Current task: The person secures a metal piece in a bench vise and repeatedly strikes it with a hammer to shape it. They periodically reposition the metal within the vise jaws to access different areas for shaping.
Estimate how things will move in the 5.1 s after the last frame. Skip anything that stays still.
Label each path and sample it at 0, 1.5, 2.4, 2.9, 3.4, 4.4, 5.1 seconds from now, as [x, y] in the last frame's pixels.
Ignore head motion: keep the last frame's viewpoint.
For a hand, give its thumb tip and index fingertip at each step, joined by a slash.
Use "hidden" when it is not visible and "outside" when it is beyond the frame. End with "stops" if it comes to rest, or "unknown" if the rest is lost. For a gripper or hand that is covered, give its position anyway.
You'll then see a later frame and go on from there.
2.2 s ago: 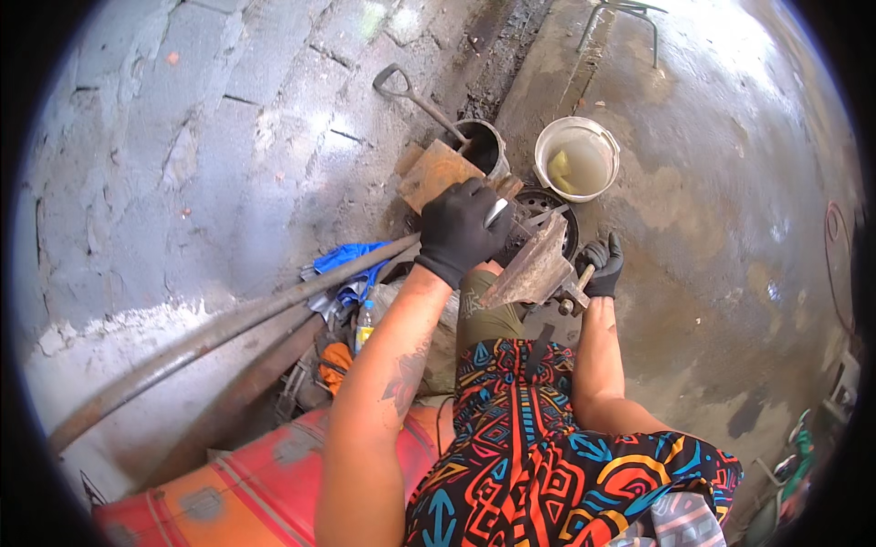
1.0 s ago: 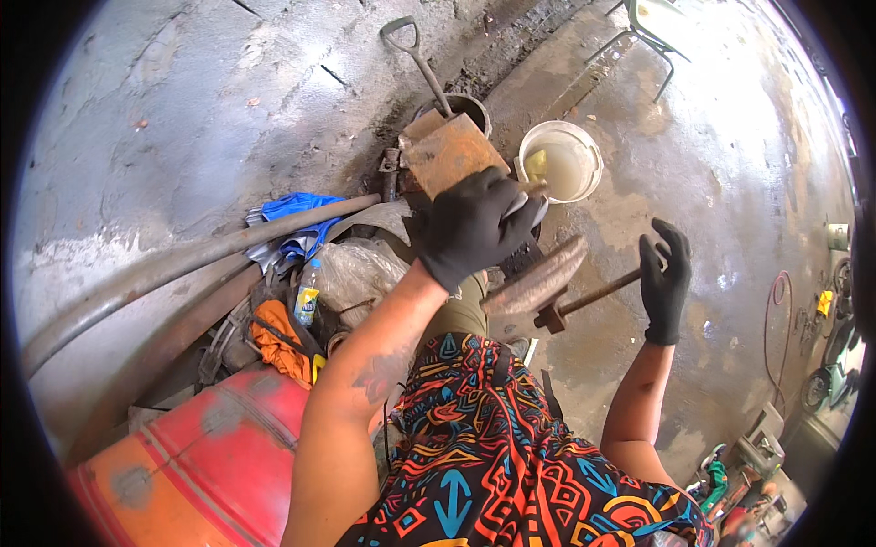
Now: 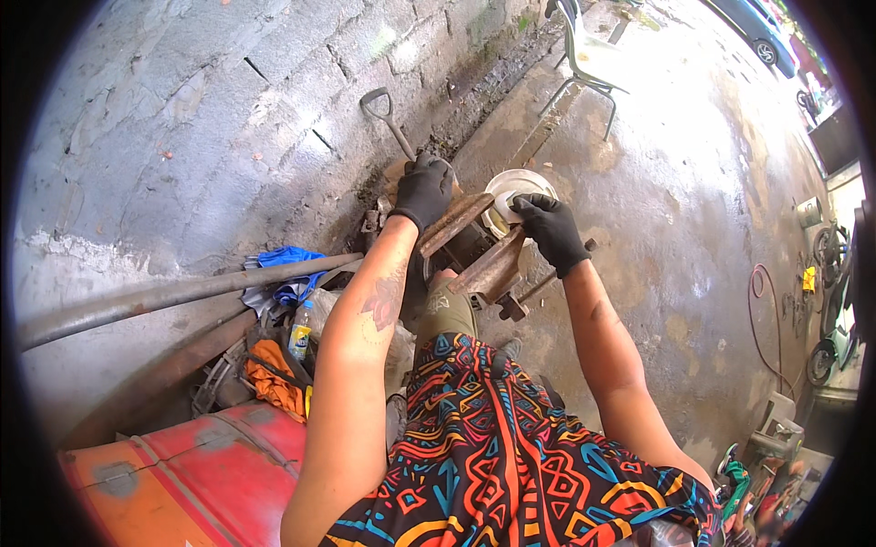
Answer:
steel vise handle bar: [546, 280] [554, 273] [552, 279] [556, 278] [551, 289] [504, 330] [488, 328]
rusty sliding vise jaw: [493, 267] [493, 267] [497, 268] [500, 270] [503, 258] [526, 271] [503, 281]
dark steel deep socket: hidden [414, 185] [392, 292] [435, 269] [485, 243] [475, 248] [478, 222]
left hand: [447, 179]/[445, 173] [489, 216]/[475, 215] [388, 288]/[406, 290] [475, 226]/[468, 234] [491, 252]/[483, 254] [483, 250]/[476, 250] [489, 228]/[477, 232]
right hand: [521, 203]/[514, 205] [594, 215]/[580, 217] [598, 217]/[589, 218] [606, 212]/[586, 212] [574, 242]/[584, 246] [430, 362]/[432, 356] [520, 271]/[507, 266]

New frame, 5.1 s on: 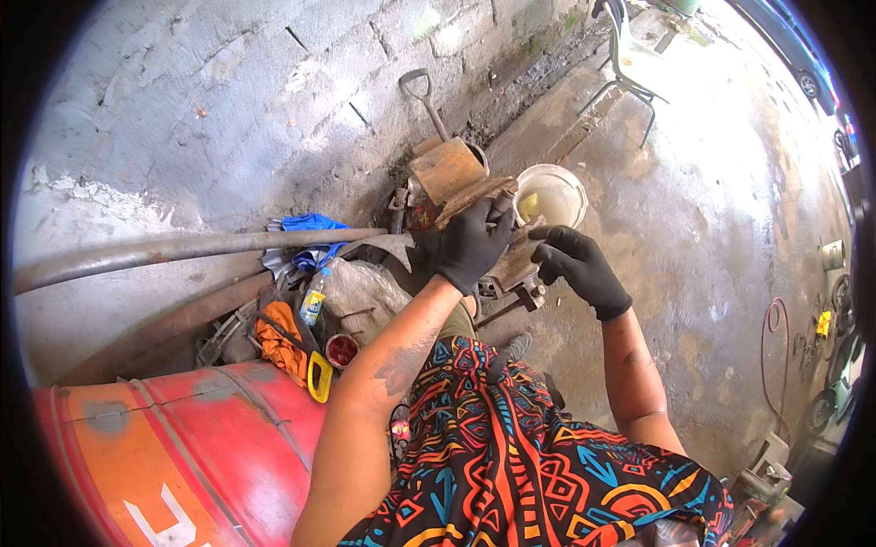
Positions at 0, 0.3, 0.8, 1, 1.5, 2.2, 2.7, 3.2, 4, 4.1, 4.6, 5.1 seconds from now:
steel vise handle bar: [498, 312] [498, 312] [498, 312] [498, 312] [498, 312] [505, 304] [537, 292] [554, 287] [558, 292] [562, 292] [561, 289] [579, 268]
rusty sliding vise jaw: [517, 260] [517, 260] [517, 260] [517, 260] [517, 260] [520, 254] [521, 254] [525, 257] [522, 264] [527, 262] [527, 263] [542, 247]
silver C-shaped metal piece: hidden hidden [560, 187] [550, 193] [538, 199] [537, 194] [542, 204] [534, 204] [532, 217] [536, 217] [510, 216] [524, 210]
dark steel deep socket: [501, 205] [514, 174] [467, 182] [488, 196] [508, 184] [507, 186] [507, 186] [510, 197] [511, 208] [515, 208] [505, 242] [521, 239]
left hand: [512, 213]/[500, 216] [529, 183]/[516, 192] [484, 185]/[483, 200] [500, 203]/[493, 214] [527, 194]/[517, 205] [528, 195]/[523, 205] [530, 195]/[524, 203] [532, 202]/[521, 217] [523, 219]/[517, 233] [523, 221]/[515, 234] [509, 233]/[498, 241] [518, 228]/[510, 239]
right hand: [537, 260]/[526, 253] [529, 229]/[520, 216] [558, 193]/[551, 193] [551, 199]/[543, 196] [548, 198]/[541, 197] [487, 295]/[480, 292] [548, 258]/[543, 265] [623, 239]/[604, 259] [622, 254]/[619, 272] [615, 256]/[612, 276] [629, 235]/[623, 255] [642, 211]/[637, 234]

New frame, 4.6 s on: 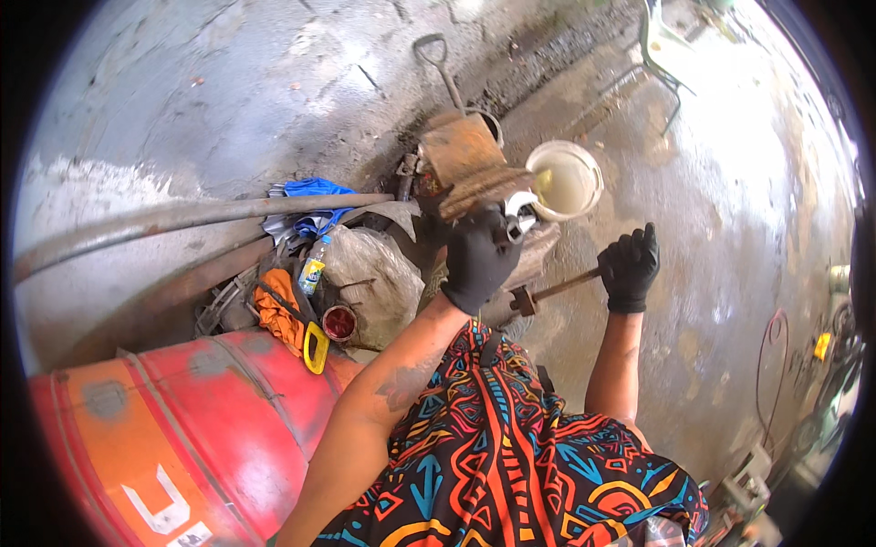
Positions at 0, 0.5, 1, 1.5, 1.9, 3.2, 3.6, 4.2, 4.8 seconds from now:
steel vise handle bar: [567, 284] [588, 265] [581, 271] [585, 256] [578, 268] [513, 299] [508, 295] [514, 293] [516, 292]
rusty sliding vise jaw: [532, 256] [550, 240] [540, 246] [533, 240] [532, 245] [540, 240] stops
dark steel deep socket: [511, 234] [528, 233] [523, 220] [511, 211] [512, 216] [517, 201] stops
left hand: [516, 223]/[503, 230] [526, 217]/[516, 228] [519, 217]/[509, 223] [514, 206]/[507, 213] [509, 199]/[500, 205] [521, 206]/[512, 207] [523, 206]/[513, 205] [512, 210]/[504, 215] [516, 208]/[507, 212]
right hand: [644, 234]/[635, 254] [661, 210]/[653, 234] [644, 229]/[630, 233] [647, 207]/[620, 211] [672, 219]/[644, 203] [652, 192]/[630, 199] [484, 344]/[492, 338] [471, 328]/[474, 317] [468, 311]/[470, 304]

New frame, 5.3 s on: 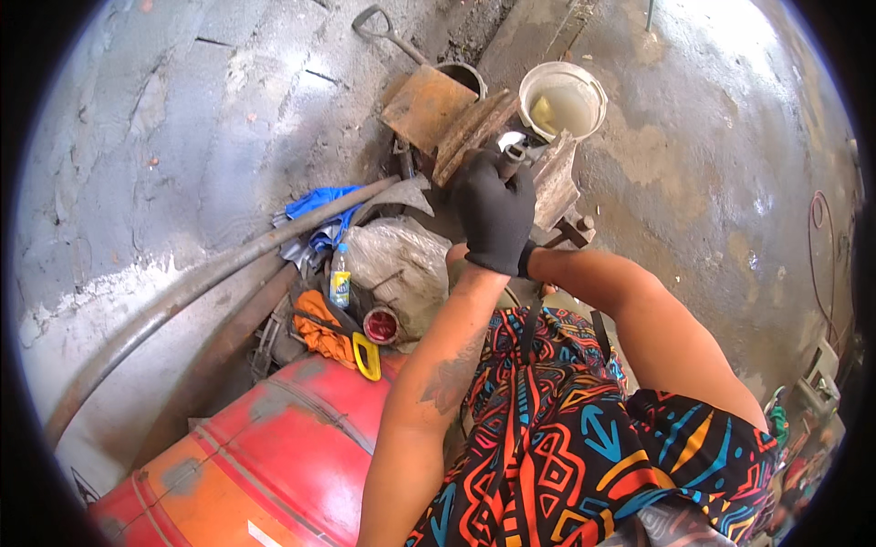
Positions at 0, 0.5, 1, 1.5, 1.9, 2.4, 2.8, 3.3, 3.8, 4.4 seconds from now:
steel vise handle bar: [550, 243] [545, 252] [548, 245] [546, 256] [558, 254] [554, 248] [542, 238] [572, 227] [578, 226] [594, 191]
rusty sliding vise jaw: [553, 185] [537, 188] [518, 207] [515, 228] [524, 226] [537, 199] [534, 172] [565, 168] [581, 149] [553, 153]
silver C-shaped metal piece: [511, 139] [506, 144] [496, 152] [488, 167] [489, 164] [503, 148] [508, 136] [536, 137] [551, 125] [546, 126]
dark steel deep socket: [511, 160] [496, 163] [485, 179] [484, 203] [497, 202] [509, 174] [499, 146] [540, 156] [557, 141] [533, 151]
left hand: [513, 164]/[502, 175] [506, 166]/[498, 175] [498, 172]/[489, 188] [491, 183]/[486, 200] [499, 181]/[494, 200] [512, 174]/[500, 174] [503, 153]/[494, 163] [533, 160]/[519, 161] [552, 147]/[543, 150] [544, 146]/[534, 154]
right hand: [498, 262]/[496, 256] [518, 271]/[512, 270] [516, 237]/[508, 237] [512, 229]/[504, 231] [518, 224]/[511, 227] [526, 232]/[519, 236] [529, 237]/[522, 237] [555, 213]/[557, 212] [571, 201]/[575, 200] [563, 189]/[580, 173]

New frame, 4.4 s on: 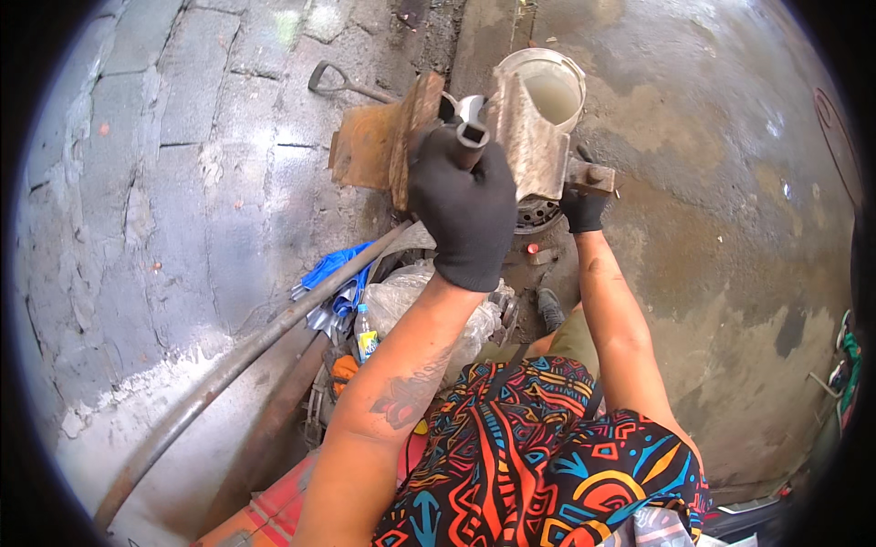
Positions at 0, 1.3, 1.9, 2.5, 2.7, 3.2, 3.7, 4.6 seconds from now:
steel vise handle bar: [586, 164] [603, 225] [601, 143] [567, 226] [599, 238] [605, 205] [579, 245] [579, 245]
rusty sliding vise jaw: [528, 141] [556, 236] [541, 185] [514, 137] [550, 137] [577, 107] [528, 157] [528, 157]
silver C-shaped metal piece: [471, 108] [482, 161] [482, 162] [478, 122] hidden hidden hidden [468, 109]
dark steel deep socket: [469, 144] [528, 224] [532, 224] [514, 154] [524, 144] [529, 133] [439, 160] [395, 157]
left hand: [479, 132]/[472, 147] [494, 187]/[488, 210] [508, 194]/[490, 209] [497, 151]/[491, 162] [519, 140]/[507, 153] [508, 131]/[499, 139] [463, 147]/[464, 169] [418, 135]/[435, 141]
right hand: [558, 176]/[569, 151] [569, 194]/[564, 207] [586, 57]/[603, 70] [557, 323]/[580, 298] [552, 348]/[562, 338] [535, 275]/[539, 270] [524, 99]/[507, 70] [454, 91]/[457, 100]

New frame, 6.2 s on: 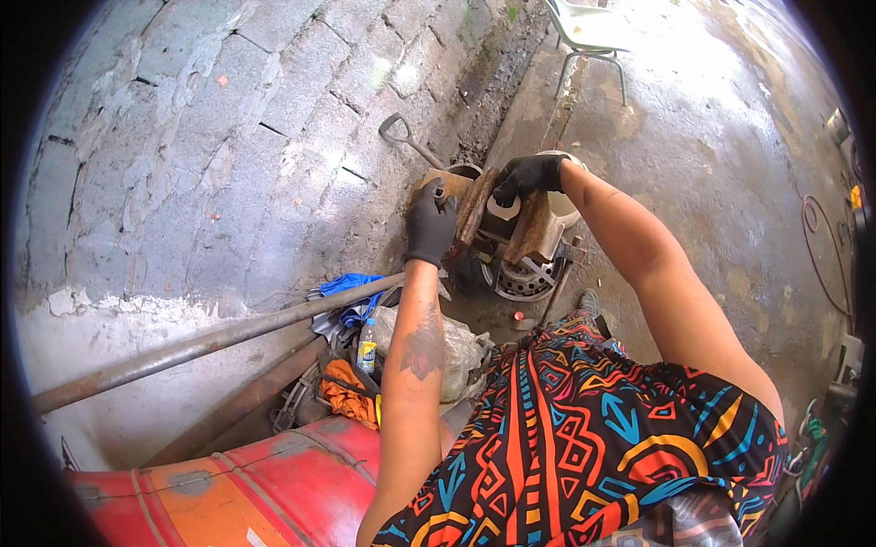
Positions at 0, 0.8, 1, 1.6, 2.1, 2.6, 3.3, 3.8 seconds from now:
silver C-shaped metal piece: [502, 209] [497, 209] [515, 200] [533, 181] [562, 168] [539, 187] [516, 206] [517, 201]
dark steel deep socket: [439, 194] [444, 203] [427, 215] hidden hidden hidden hidden hidden
left hand: [451, 200]/[440, 181] [450, 198]/[442, 190] [434, 219]/[432, 211] [396, 394]/[399, 397] [373, 390]/[377, 397] [373, 374]/[367, 372] [506, 200]/[511, 203] [505, 199]/[515, 204]
right hand: [499, 198]/[497, 201] [497, 197]/[496, 201] [510, 182]/[506, 186] [524, 171]/[529, 174] [553, 154]/[554, 153] [538, 176]/[530, 173] [505, 191]/[506, 196] [546, 321]/[541, 312]

